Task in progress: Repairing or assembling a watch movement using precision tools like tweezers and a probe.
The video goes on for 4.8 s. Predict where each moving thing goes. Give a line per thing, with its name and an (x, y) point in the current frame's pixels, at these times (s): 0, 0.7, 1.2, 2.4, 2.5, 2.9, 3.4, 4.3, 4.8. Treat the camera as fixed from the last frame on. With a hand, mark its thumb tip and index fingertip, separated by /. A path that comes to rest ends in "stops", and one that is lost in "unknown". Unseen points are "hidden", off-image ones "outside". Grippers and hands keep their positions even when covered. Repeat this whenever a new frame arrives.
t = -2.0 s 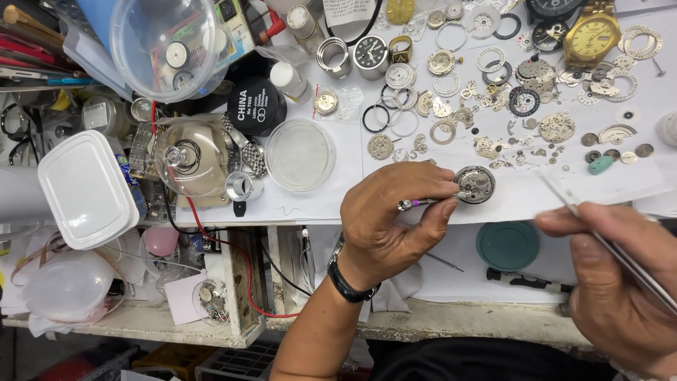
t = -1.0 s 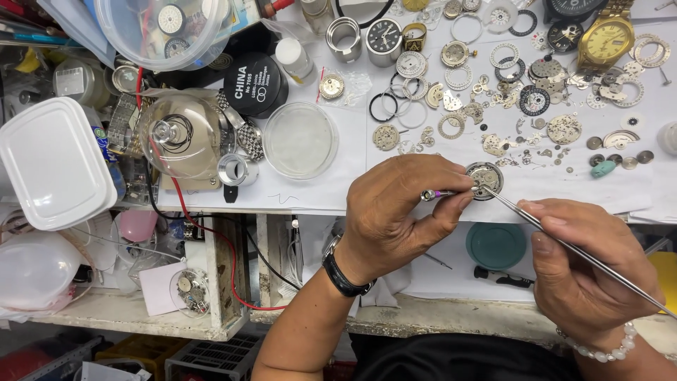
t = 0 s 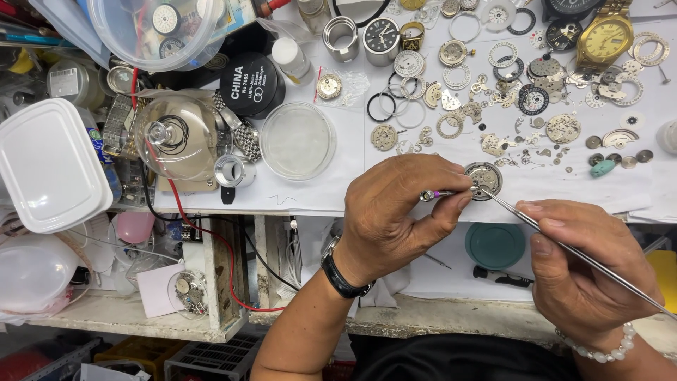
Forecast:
steel tweezers: (580, 254) (596, 251) (591, 239) (577, 257) stops
right hand: (539, 228)/(547, 222) (570, 242)/(589, 218) (551, 218)/(572, 194) (538, 231)/(541, 220) stops

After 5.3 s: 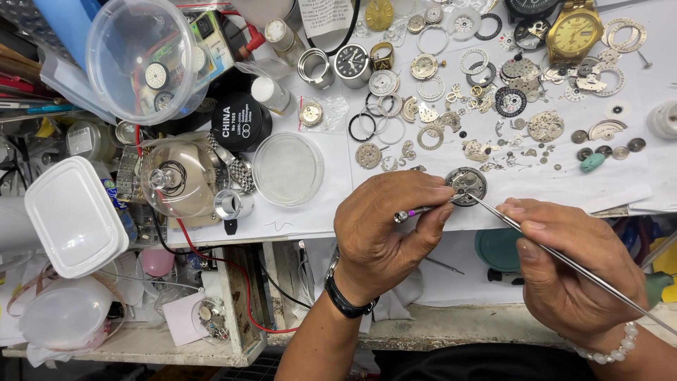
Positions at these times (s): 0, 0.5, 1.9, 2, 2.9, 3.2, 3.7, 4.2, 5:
steel tweezers: (569, 262) (571, 261) (573, 262) (573, 262) (670, 260) (615, 260) (606, 251) (597, 249) (595, 247)
precision screwdriver with purple band: (426, 208) (425, 208) (425, 208) (425, 208) (413, 202) stops
left hand: (446, 203)/(442, 194) (444, 204)/(443, 194) (448, 201)/(445, 192) (447, 202)/(444, 192) (427, 204)/(427, 190) (429, 202)/(427, 191) (432, 198)/(427, 186) stops
right hand: (524, 237)/(528, 223) (528, 234)/(530, 223) (528, 230)/(530, 221) (528, 229)/(530, 221) (628, 238)/(664, 207) (565, 218)/(573, 208) (561, 222)/(575, 212) (556, 223)/(571, 216) (554, 215)/(564, 211)

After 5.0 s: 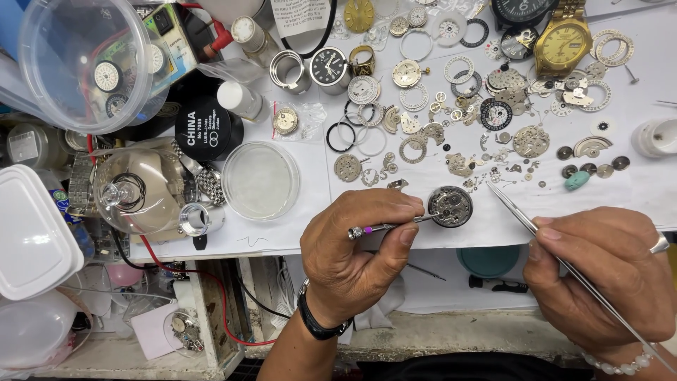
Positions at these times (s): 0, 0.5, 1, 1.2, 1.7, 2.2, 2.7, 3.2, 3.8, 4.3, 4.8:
steel tweezers: (577, 273) (581, 275) (564, 283) (561, 281) (562, 283) (585, 280) (580, 280) (589, 294) (579, 310) (550, 301) (548, 300)
precision screwdriver with purple band: (390, 224) (389, 226) (392, 231) (392, 231) (392, 231) (393, 230) (398, 228) (392, 233) (387, 236) stops
left hand: (408, 224)/(406, 212) (407, 227)/(405, 213) (413, 232)/(407, 217) (413, 232)/(407, 217) (412, 230)/(407, 218) (415, 233)/(408, 217) (419, 230)/(412, 214) (413, 235)/(407, 219) (409, 240)/(400, 225) stops
right hand: (536, 237)/(546, 234) (542, 240)/(549, 236) (537, 259)/(550, 256) (534, 256)/(545, 256) (531, 255)/(544, 257) (542, 241)/(548, 235) (530, 234)/(536, 229) (545, 255)/(551, 249) (543, 276)/(551, 271) (518, 263)/(529, 260) (514, 265)/(527, 258)

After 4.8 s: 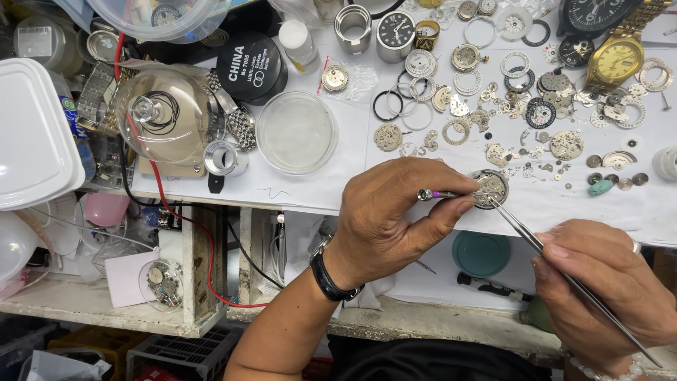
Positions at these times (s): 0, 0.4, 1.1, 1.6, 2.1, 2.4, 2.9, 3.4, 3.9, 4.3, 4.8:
steel tweezers: (574, 284) (575, 284) outside outside hidden hidden hidden hidden hidden hidden hidden
precision screwdriver with purple band: (449, 195) (447, 194) (476, 237) (584, 319) (604, 203) (583, 203) (594, 196) (562, 203) (557, 202) (555, 202) (546, 201)
left hand: (469, 200)/(468, 182) (469, 200)/(468, 182) (509, 255)/(487, 238) (563, 325)/(562, 299) (513, 210)/(484, 129) (500, 196)/(475, 127) (501, 201)/(478, 134) stops
right hand: (536, 253)/(554, 246) (537, 255)/(551, 250) outside (657, 288)/(665, 251) (636, 207)/outside (588, 213)/(625, 179) (567, 200)/(661, 163) (552, 204)/(631, 178) (548, 198)/(616, 178) (544, 199)/(609, 184) (533, 198)/(596, 182)

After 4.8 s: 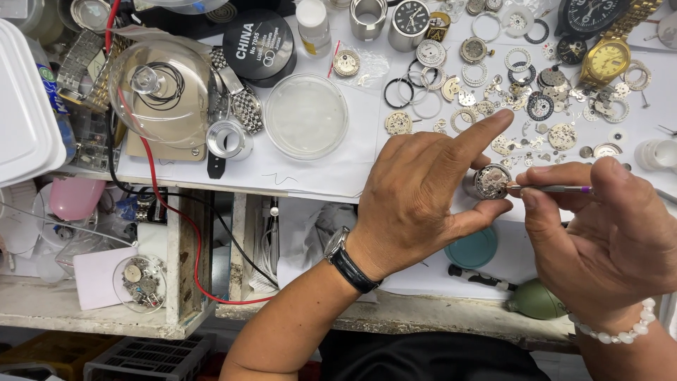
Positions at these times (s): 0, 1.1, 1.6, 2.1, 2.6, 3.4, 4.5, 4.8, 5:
left hand: (507, 190)/(497, 126) (511, 196)/(496, 127) (504, 188)/(497, 130) (512, 192)/(489, 184) (513, 192)/(493, 184) (511, 191)/(499, 183) (511, 193)/(497, 183) stops
right hand: (537, 187)/(611, 167) (545, 184)/(589, 180) (561, 181)/(587, 165) (551, 185)/(584, 167) (543, 182)/(582, 169) (558, 193)/(611, 165) (548, 193)/(596, 173) (544, 190)/(592, 175) (553, 194)/(590, 170)

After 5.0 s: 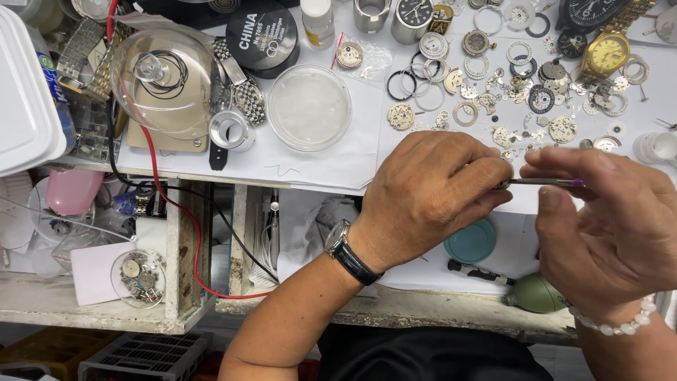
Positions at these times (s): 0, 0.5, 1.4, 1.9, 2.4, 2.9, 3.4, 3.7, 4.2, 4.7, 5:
right hand: (555, 182)/(592, 156) (542, 175)/(595, 153) (554, 186)/(595, 155) (555, 181)/(604, 148) (557, 181)/(603, 149) (559, 178)/(606, 149) (561, 178)/(608, 152) (557, 177)/(604, 147) (558, 176)/(604, 147) (561, 180)/(608, 147) (557, 176)/(603, 147)

